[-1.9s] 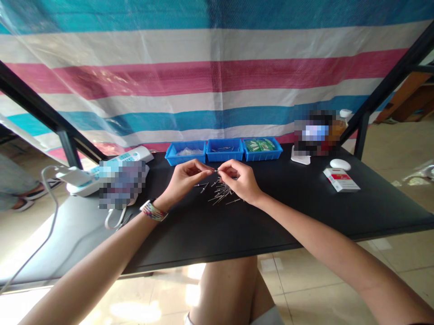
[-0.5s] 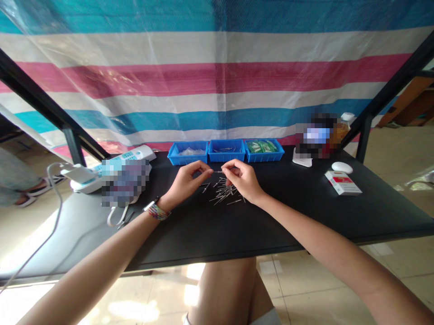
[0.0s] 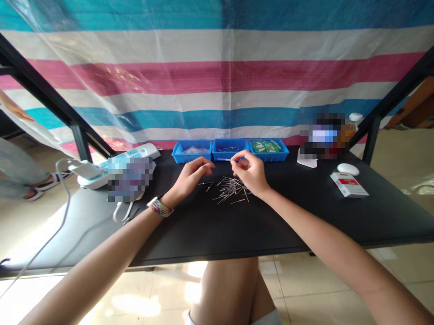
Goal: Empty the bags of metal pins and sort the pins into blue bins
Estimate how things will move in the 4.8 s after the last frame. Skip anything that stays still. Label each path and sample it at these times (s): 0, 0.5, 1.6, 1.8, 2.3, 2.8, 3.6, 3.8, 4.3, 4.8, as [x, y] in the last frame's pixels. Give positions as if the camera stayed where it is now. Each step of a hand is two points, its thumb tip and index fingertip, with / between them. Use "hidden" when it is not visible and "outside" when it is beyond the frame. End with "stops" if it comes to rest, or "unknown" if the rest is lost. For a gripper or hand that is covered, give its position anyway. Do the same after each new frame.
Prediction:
thin metal pin: [227, 161] [243, 151] hidden hidden hidden hidden hidden hidden hidden hidden
thin metal pin: [202, 183] hidden [222, 170] [222, 172] [222, 169] [222, 169] hidden hidden hidden hidden
thin metal pin: [210, 187] [210, 187] [210, 187] [210, 187] [210, 187] [210, 187] [216, 178] [218, 176] [222, 171] [223, 171]
left hand: [212, 165]/[213, 170] [206, 181]/[211, 179] [220, 175]/[215, 173] [218, 172]/[214, 175] [218, 171]/[217, 174] [217, 169]/[213, 175] [210, 182]/[209, 181] [214, 176]/[217, 169] [216, 170]/[211, 171] [220, 174]/[216, 174]
right hand: [231, 160]/[233, 161] [248, 155]/[243, 154] [226, 171]/[230, 181] [226, 171]/[226, 179] [228, 170]/[228, 174] [226, 174]/[227, 171] [245, 157]/[240, 159] [236, 166]/[230, 168] [227, 174]/[226, 175] [228, 170]/[230, 176]

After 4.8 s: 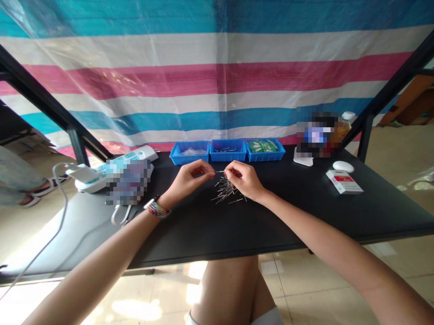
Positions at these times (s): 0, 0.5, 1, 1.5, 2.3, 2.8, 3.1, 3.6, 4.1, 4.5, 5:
left hand: [217, 175]/[213, 175] [215, 171]/[211, 177] [216, 176]/[213, 173] [214, 171]/[210, 178] [212, 182]/[219, 176] [218, 176]/[212, 176] [220, 176]/[216, 177] [218, 175]/[215, 174] [215, 171]/[213, 181] stops
right hand: [225, 171]/[227, 177] [224, 174]/[224, 169] [224, 173]/[226, 176] [223, 178]/[226, 178] [237, 160]/[235, 164] [223, 179]/[221, 177] [219, 180]/[222, 181] [224, 171]/[227, 177] [223, 175]/[225, 176] [220, 172]/[225, 178] [224, 177]/[227, 176]

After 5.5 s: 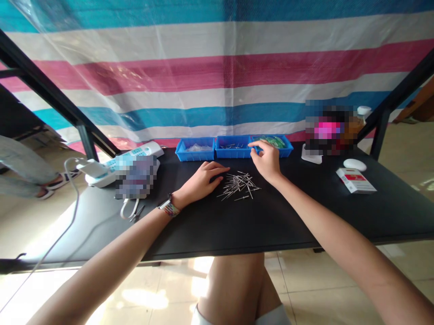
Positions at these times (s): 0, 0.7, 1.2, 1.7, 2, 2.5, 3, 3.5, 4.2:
thin metal pin: hidden [223, 172] [226, 168] [226, 168] [225, 168] [225, 166] [240, 146] hidden hidden
left hand: [222, 177]/[231, 171] [218, 175]/[218, 176] [221, 172]/[221, 170] [219, 169]/[219, 171] [219, 167]/[218, 171] [219, 168]/[218, 172] [225, 180]/[226, 177] [217, 168]/[217, 172] [220, 169]/[220, 170]
right hand: [253, 149]/[247, 147] [237, 167]/[233, 168] [230, 167]/[233, 174] [231, 172]/[228, 168] [231, 169]/[231, 173] [232, 169]/[232, 169] [247, 148]/[242, 147] [229, 173]/[225, 171] [228, 168]/[231, 176]

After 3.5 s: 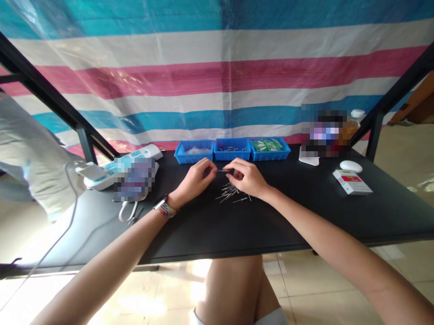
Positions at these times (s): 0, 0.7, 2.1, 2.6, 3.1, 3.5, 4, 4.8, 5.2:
thin metal pin: [224, 171] [223, 171] [225, 170] [239, 147] hidden hidden hidden hidden hidden
left hand: [216, 170]/[215, 174] [219, 171]/[219, 173] [220, 170]/[216, 175] [229, 190]/[234, 184] [229, 190]/[234, 186] [229, 187]/[232, 185] [222, 174]/[222, 174] [222, 176]/[221, 171] [219, 170]/[218, 172]
right hand: [228, 175]/[223, 174] [227, 170]/[229, 178] [229, 173]/[231, 173] [247, 150]/[243, 150] [239, 174]/[235, 171] [241, 172]/[235, 171] [228, 170]/[231, 170] [229, 166]/[234, 169] [228, 169]/[234, 167]

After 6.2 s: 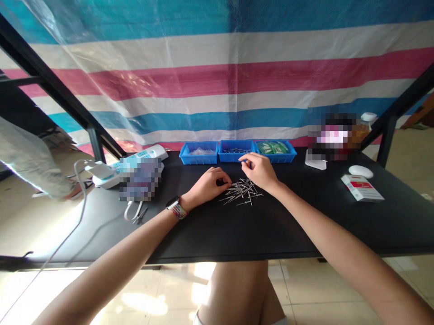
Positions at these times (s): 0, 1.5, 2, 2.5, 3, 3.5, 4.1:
thin metal pin: hidden [232, 171] [231, 171] [231, 167] [243, 154] hidden hidden
left hand: [230, 185]/[231, 185] [228, 175]/[226, 174] [226, 174]/[223, 176] [226, 173]/[227, 177] [223, 183]/[225, 182] [228, 173]/[227, 168] [230, 177]/[230, 167]
right hand: [245, 163]/[238, 163] [235, 169]/[237, 168] [234, 169]/[236, 169] [237, 167]/[238, 168] [253, 159]/[246, 160] [231, 182]/[224, 183] [233, 179]/[230, 180]

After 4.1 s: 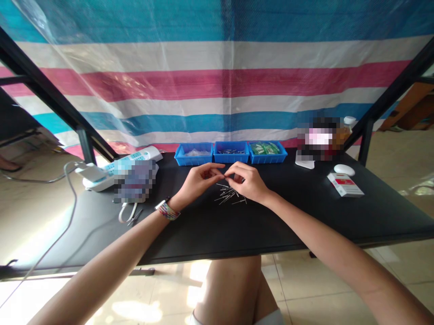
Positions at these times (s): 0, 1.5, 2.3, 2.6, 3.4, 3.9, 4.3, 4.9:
thin metal pin: [224, 175] [224, 172] [241, 151] hidden hidden hidden hidden hidden
left hand: [224, 177]/[225, 168] [220, 172]/[216, 175] [219, 185]/[221, 185] [219, 174]/[218, 175] [219, 172]/[216, 179] [220, 176]/[219, 172] [218, 175]/[220, 176] [223, 181]/[222, 179]
right hand: [227, 179]/[225, 180] [226, 171]/[228, 173] [247, 152]/[242, 153] [232, 174]/[228, 172] [226, 174]/[226, 169] [227, 170]/[231, 173] [226, 173]/[229, 171] [232, 165]/[233, 166]

